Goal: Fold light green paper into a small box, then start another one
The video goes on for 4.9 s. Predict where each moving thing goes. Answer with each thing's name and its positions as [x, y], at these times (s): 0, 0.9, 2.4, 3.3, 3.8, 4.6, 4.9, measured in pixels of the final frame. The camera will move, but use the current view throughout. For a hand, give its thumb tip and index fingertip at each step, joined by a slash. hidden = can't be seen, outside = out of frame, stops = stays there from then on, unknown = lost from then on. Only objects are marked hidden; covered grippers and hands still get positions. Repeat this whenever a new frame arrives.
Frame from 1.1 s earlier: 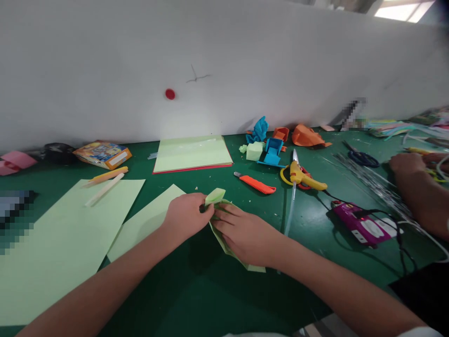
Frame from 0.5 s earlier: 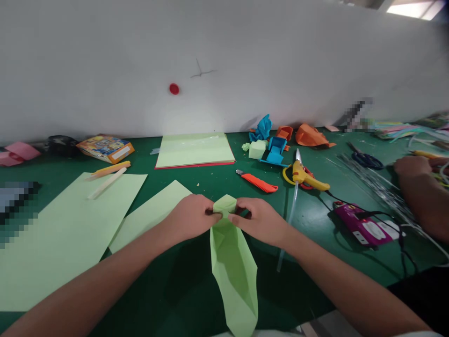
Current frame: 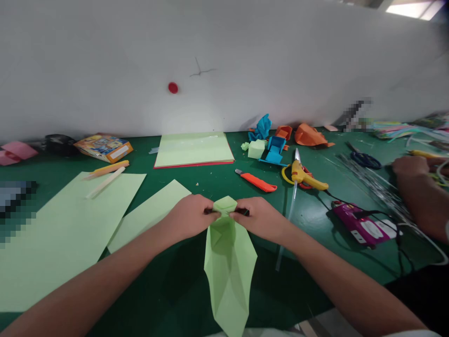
left hand: [217, 214]/[205, 224] [217, 212]/[215, 211] [219, 216]/[217, 219] [208, 219]/[208, 224] [209, 222]/[203, 228] [213, 215]/[206, 223] [212, 215]/[207, 224]
right hand: [232, 215]/[235, 221] [233, 213]/[239, 213] [233, 217]/[227, 214] [224, 216]/[227, 217] [227, 216]/[229, 222] [231, 212]/[231, 219] [229, 210]/[227, 214]

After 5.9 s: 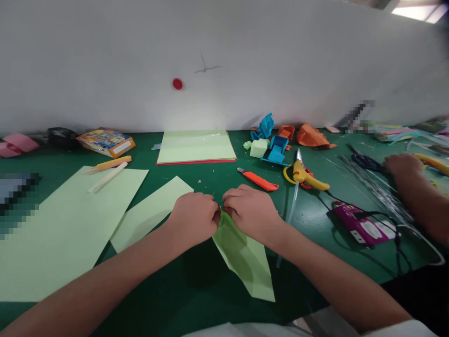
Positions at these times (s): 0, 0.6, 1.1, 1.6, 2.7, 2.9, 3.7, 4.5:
folded light green paper box: [243, 255] [240, 249] [234, 251] [225, 256] [224, 233] [222, 224] [213, 224] [218, 222]
left hand: [215, 212]/[208, 221] [214, 210]/[205, 221] [212, 210]/[205, 220] [206, 210]/[204, 219] [205, 211]/[193, 220] [202, 214]/[190, 225] [194, 227]/[180, 239] [205, 238]/[195, 209]
right hand: [229, 205]/[227, 212] [230, 202]/[226, 209] [229, 205]/[225, 211] [226, 209]/[224, 212] [226, 229]/[216, 222] [231, 228]/[214, 223] [225, 244]/[220, 243] [226, 221]/[232, 203]

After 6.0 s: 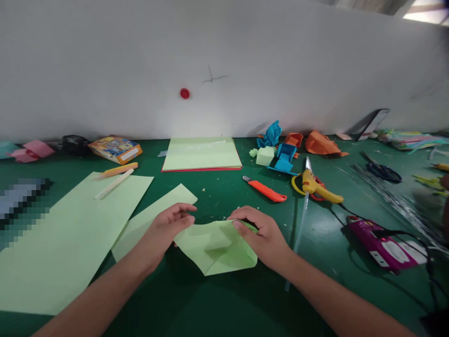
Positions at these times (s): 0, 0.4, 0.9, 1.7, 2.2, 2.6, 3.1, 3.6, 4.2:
folded light green paper box: [217, 246] [225, 223] [223, 227] [222, 229] [228, 233] [231, 239] stops
left hand: [198, 213]/[192, 209] [211, 210]/[209, 209] [214, 204]/[213, 200] [211, 199]/[218, 192] [217, 203]/[222, 198] [215, 203]/[220, 203] [222, 211]/[226, 213] [218, 207]/[223, 204] [225, 227]/[236, 203]
right hand: [237, 221]/[230, 224] [245, 209]/[239, 209] [239, 220]/[231, 219] [240, 218]/[232, 220] [242, 216]/[237, 219] [241, 212]/[237, 217] [238, 216]/[234, 222] [238, 221]/[234, 224] [235, 223]/[230, 223]

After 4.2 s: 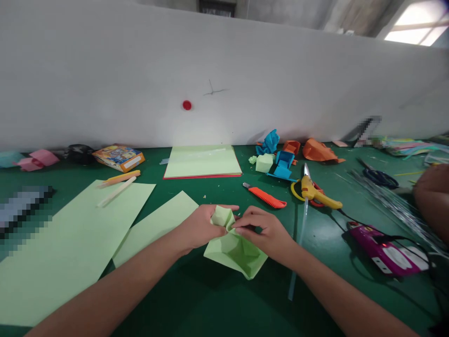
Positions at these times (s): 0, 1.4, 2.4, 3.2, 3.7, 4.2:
folded light green paper box: [234, 246] [223, 252] [230, 239] [227, 237] [234, 242] [240, 258]
left hand: [227, 233]/[237, 209] [228, 226]/[238, 218] [223, 233]/[226, 199] [217, 225]/[219, 222] [225, 224]/[216, 235] [230, 238]/[233, 252]
right hand: [237, 229]/[232, 229] [236, 240]/[232, 241] [234, 237]/[232, 232] [236, 237]/[230, 226] [233, 235]/[232, 233] [233, 246]/[233, 242]

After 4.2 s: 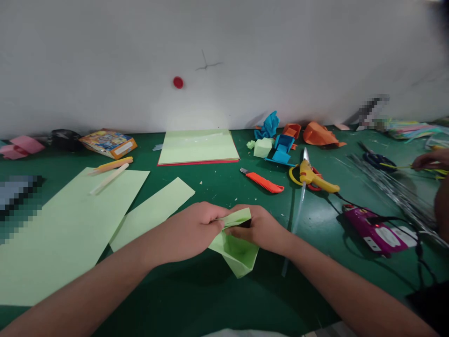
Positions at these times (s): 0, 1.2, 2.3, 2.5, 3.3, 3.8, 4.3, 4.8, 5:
folded light green paper box: [235, 242] [231, 222] [230, 211] [231, 209] [237, 208] [231, 215] [236, 225] [231, 224] [233, 231]
left hand: [224, 223]/[227, 236] [222, 217]/[221, 200] [212, 202]/[216, 209] [219, 194]/[215, 212] [229, 207]/[233, 209] [221, 203]/[224, 205] [227, 219]/[235, 219] [227, 215]/[225, 202] [230, 221]/[230, 194]
right hand: [228, 231]/[228, 227] [239, 214]/[243, 221] [243, 208]/[248, 213] [244, 206]/[249, 211] [245, 203]/[245, 206] [239, 210]/[243, 214] [240, 216]/[241, 218] [238, 222]/[239, 224] [238, 221]/[236, 222]

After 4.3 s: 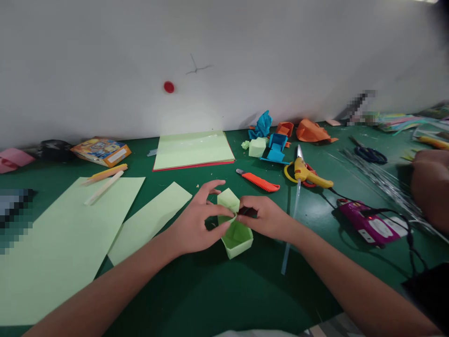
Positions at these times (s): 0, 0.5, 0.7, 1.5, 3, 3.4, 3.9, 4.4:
folded light green paper box: [234, 227] [229, 226] [231, 233] [226, 236] [229, 228] [219, 215] [218, 214] [221, 218]
left hand: [225, 221]/[233, 220] [224, 218]/[222, 204] [228, 223]/[227, 196] [222, 224]/[228, 208] [227, 216]/[230, 218] [219, 207]/[217, 204] [221, 208]/[217, 204] [222, 210]/[218, 207]
right hand: [238, 217]/[238, 219] [236, 223]/[237, 225] [236, 223]/[234, 224] [238, 214]/[228, 202] [233, 221]/[234, 217] [230, 221]/[234, 219] [221, 238]/[219, 217] [234, 211]/[232, 208]

